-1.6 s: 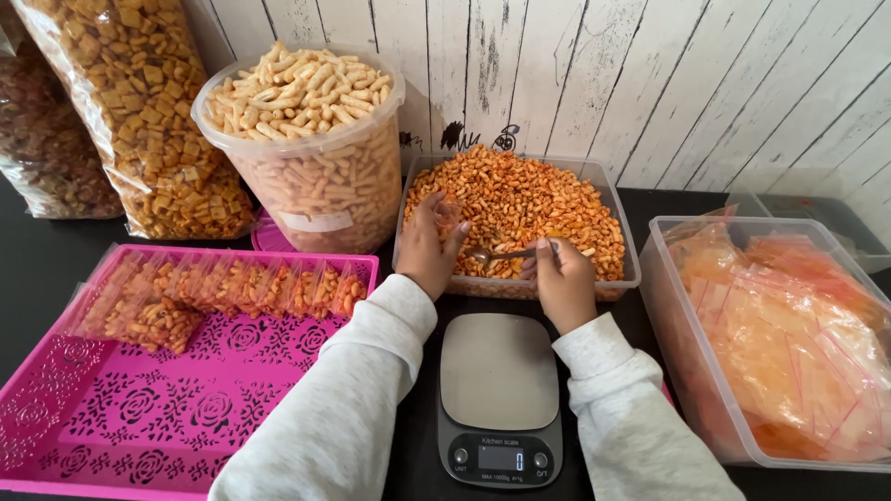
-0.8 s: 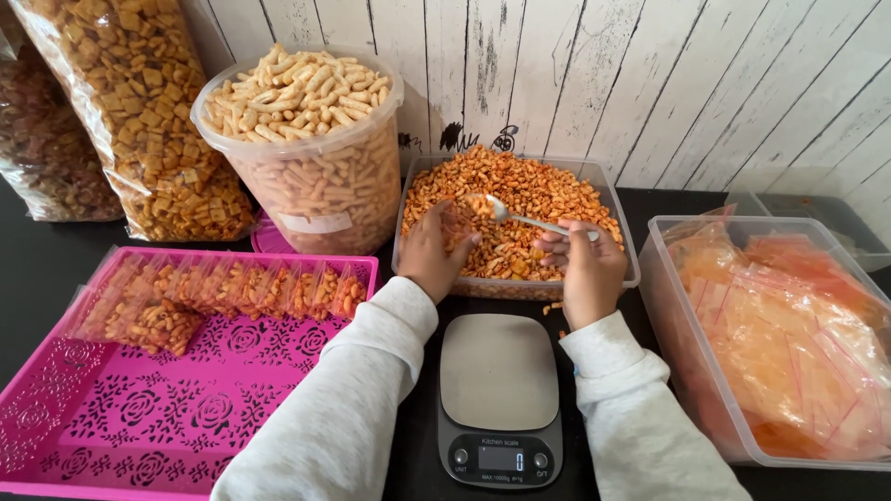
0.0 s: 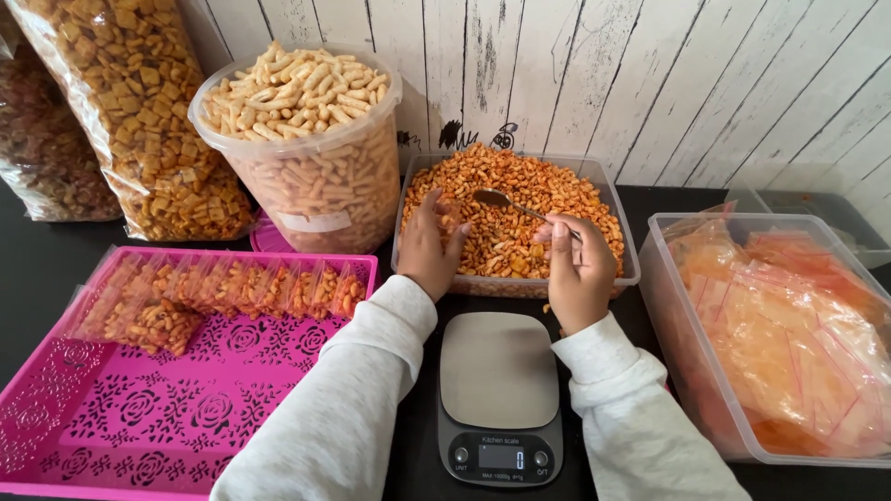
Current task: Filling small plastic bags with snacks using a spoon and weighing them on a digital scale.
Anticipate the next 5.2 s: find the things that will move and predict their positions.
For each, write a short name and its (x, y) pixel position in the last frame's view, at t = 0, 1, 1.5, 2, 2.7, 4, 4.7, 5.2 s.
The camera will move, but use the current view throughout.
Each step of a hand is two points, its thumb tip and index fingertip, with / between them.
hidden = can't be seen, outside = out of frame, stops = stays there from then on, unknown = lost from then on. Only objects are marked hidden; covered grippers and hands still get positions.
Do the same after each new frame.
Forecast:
metal spoon: (525, 210) (516, 248) (520, 241) (522, 218) (531, 225) (550, 213) (523, 229) (536, 234)
small clear zip bag: (445, 223) (441, 225) (430, 218) (447, 226) (459, 238) (467, 241) (461, 240) (434, 218)
left hand: (463, 222)/(437, 191) (458, 227)/(415, 178) (453, 216)/(420, 191) (478, 236)/(439, 206) (471, 246)/(458, 203) (489, 256)/(475, 225) (481, 244)/(468, 232) (448, 228)/(419, 193)
right hand: (564, 227)/(550, 217) (542, 239)/(528, 245) (556, 236)/(544, 236) (566, 223)/(553, 220) (574, 220)/(570, 220) (607, 204)/(602, 206) (561, 219)/(559, 218) (567, 222)/(564, 233)

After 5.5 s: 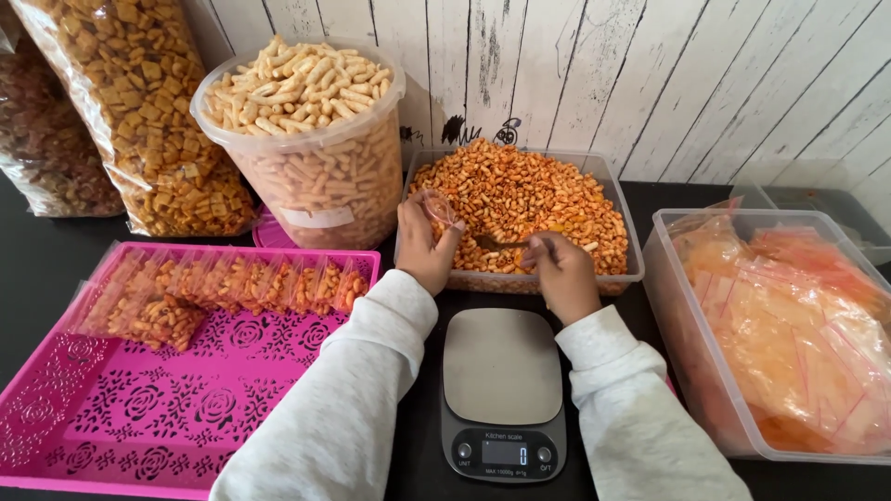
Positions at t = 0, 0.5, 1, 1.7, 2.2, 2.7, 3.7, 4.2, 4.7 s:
metal spoon: (517, 245) (524, 242) (536, 212) (520, 211) (540, 225) (537, 224) (542, 223) (547, 218) (548, 218)
small clear zip bag: (441, 216) (440, 215) (458, 224) (462, 225) (469, 239) (481, 246) (478, 243) (468, 237) (444, 224)
left hand: (457, 224)/(431, 194) (459, 221)/(432, 194) (484, 236)/(451, 206) (486, 237)/(452, 206) (479, 252)/(476, 208) (482, 260)/(471, 239) (481, 256)/(483, 233) (482, 253)/(475, 221) (460, 231)/(439, 195)
right hand: (533, 239)/(524, 244) (554, 237)/(541, 236) (581, 215)/(571, 214) (555, 226)/(543, 217) (578, 222)/(567, 223) (566, 214)/(556, 221) (579, 209)/(570, 217) (599, 212)/(586, 217) (596, 206)/(585, 212)

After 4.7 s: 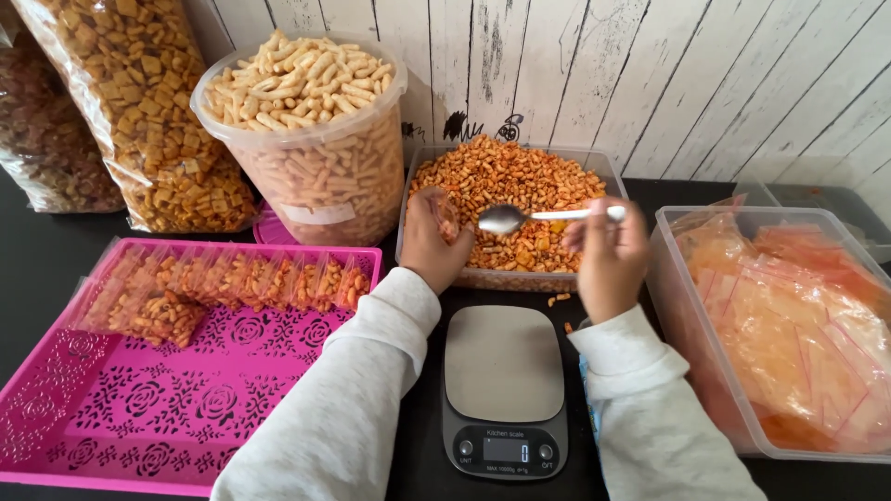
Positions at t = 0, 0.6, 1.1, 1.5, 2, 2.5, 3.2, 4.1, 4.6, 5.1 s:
metal spoon: (551, 216) (512, 242) (512, 252) (519, 241) (541, 211) (520, 214) (551, 214) (548, 212) (539, 218) (549, 212)
small clear zip bag: (445, 221) (443, 217) (441, 214) (443, 214) (459, 223) (464, 222) (473, 235) (482, 238) (470, 238) (469, 234)
left hand: (462, 228)/(441, 192) (457, 231)/(440, 190) (457, 222)/(432, 186) (454, 220)/(431, 185) (482, 232)/(441, 182) (485, 233)/(443, 181) (477, 250)/(469, 195) (493, 258)/(478, 216) (491, 250)/(482, 219) (486, 242)/(462, 189)
right hand: (600, 204)/(588, 210) (539, 231)/(528, 238) (537, 238)/(523, 246) (553, 234)/(541, 232) (583, 213)/(573, 215) (548, 226)/(540, 224) (583, 209)/(584, 208) (581, 206)/(581, 208) (570, 208)/(568, 212) (580, 209)/(579, 210)

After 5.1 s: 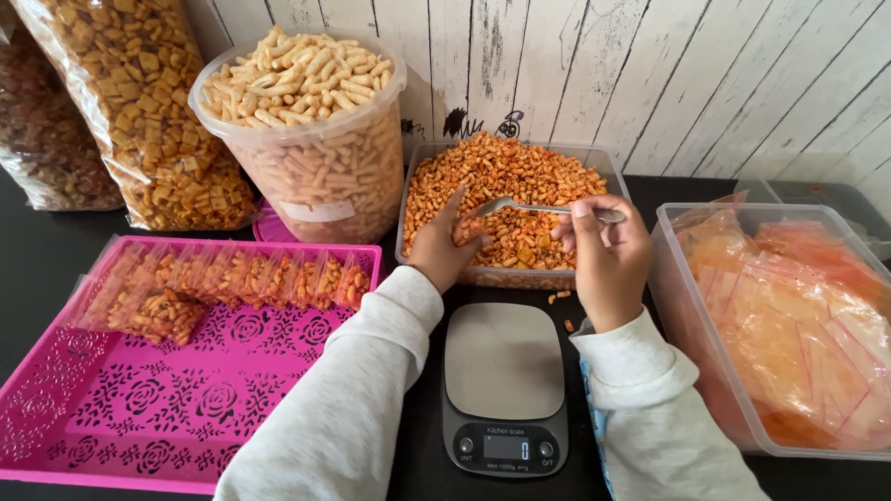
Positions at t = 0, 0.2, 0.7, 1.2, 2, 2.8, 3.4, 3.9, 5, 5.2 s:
metal spoon: (548, 209) (532, 219) (523, 224) (564, 209) (546, 242) stops
small clear zip bag: (469, 231) (469, 234) (472, 238) (461, 233) (492, 269) (495, 262) (499, 263) stops
left hand: (486, 239)/(461, 186) (494, 242)/(479, 197) (489, 245)/(485, 220) (467, 215)/(473, 213) (508, 237)/(506, 235) (497, 236)/(496, 239) (502, 244)/(500, 242) (498, 247)/(498, 243) (499, 247)/(497, 243) (492, 241)/(487, 239)
right hand: (580, 205)/(579, 206) (556, 213)/(555, 214) (545, 220)/(545, 221) (568, 210)/(569, 210) (512, 243)/(509, 240) (520, 247)/(522, 249) (520, 252)/(523, 252) (520, 253)/(520, 252) (526, 249)/(526, 248) (531, 244)/(529, 245)

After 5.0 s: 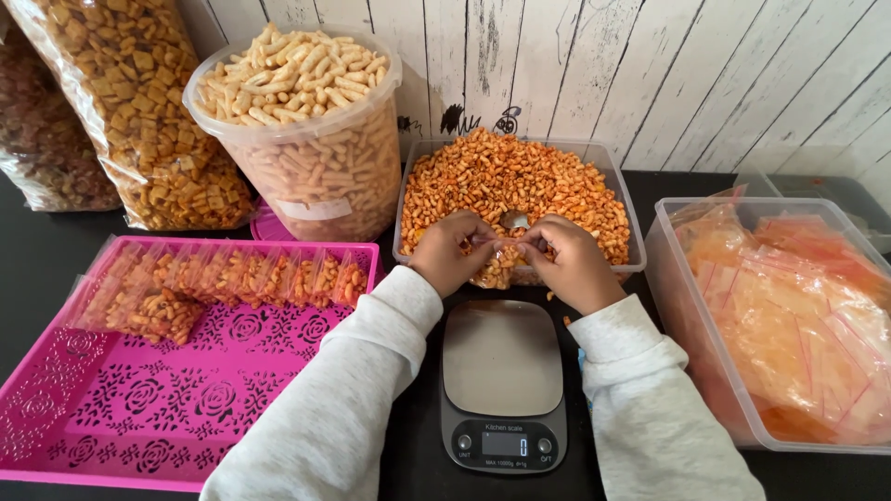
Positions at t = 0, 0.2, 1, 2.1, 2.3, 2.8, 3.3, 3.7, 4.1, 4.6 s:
small clear zip bag: (498, 262) (501, 259) (504, 257) (498, 266) (499, 266) (497, 264) (508, 266) (506, 321) (501, 349) (503, 351)
left hand: (497, 244)/(496, 239) (491, 238)/(486, 235) (499, 240)/(497, 234) (500, 243)/(500, 240) (501, 245)/(500, 245) (501, 246)/(499, 244) (510, 243)/(508, 237) (493, 290)/(483, 286) (485, 312)/(481, 305) (454, 311)/(453, 299)
right hand: (524, 246)/(525, 245) (529, 240)/(528, 241) (522, 241)/(522, 236) (516, 249)/(514, 248) (516, 251)/(516, 248) (514, 252)/(513, 246) (529, 253)/(531, 242) (530, 303)/(526, 296) (525, 329)/(519, 325) (569, 314)/(562, 305)

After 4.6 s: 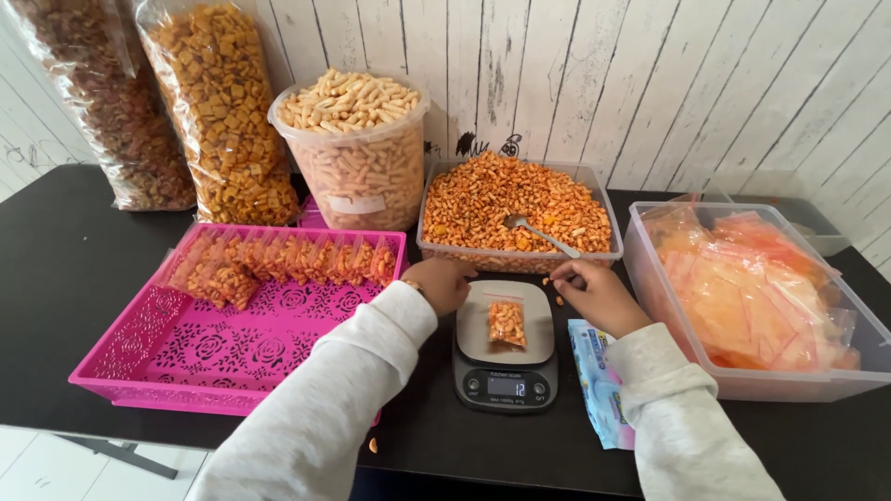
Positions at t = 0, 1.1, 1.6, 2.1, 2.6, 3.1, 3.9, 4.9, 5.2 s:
small clear zip bag: (507, 321) (511, 293) (382, 268) (258, 288) (253, 282) (265, 284) stops
left hand: (467, 286)/(466, 279) (505, 273)/(511, 267) (375, 250)/(371, 242) (247, 278)/(244, 280) (244, 275)/(243, 274) (256, 255)/(249, 251) (636, 275)/(626, 264) (713, 299)/(712, 300) (714, 280)/(711, 282)
right hand: (561, 285)/(555, 279) (528, 282)/(526, 272) (381, 245)/(385, 245) (265, 287)/(264, 286) (256, 318)/(257, 298) (270, 297)/(271, 283) (731, 271)/(722, 260) (756, 309)/(733, 294) (757, 297)/(737, 273)

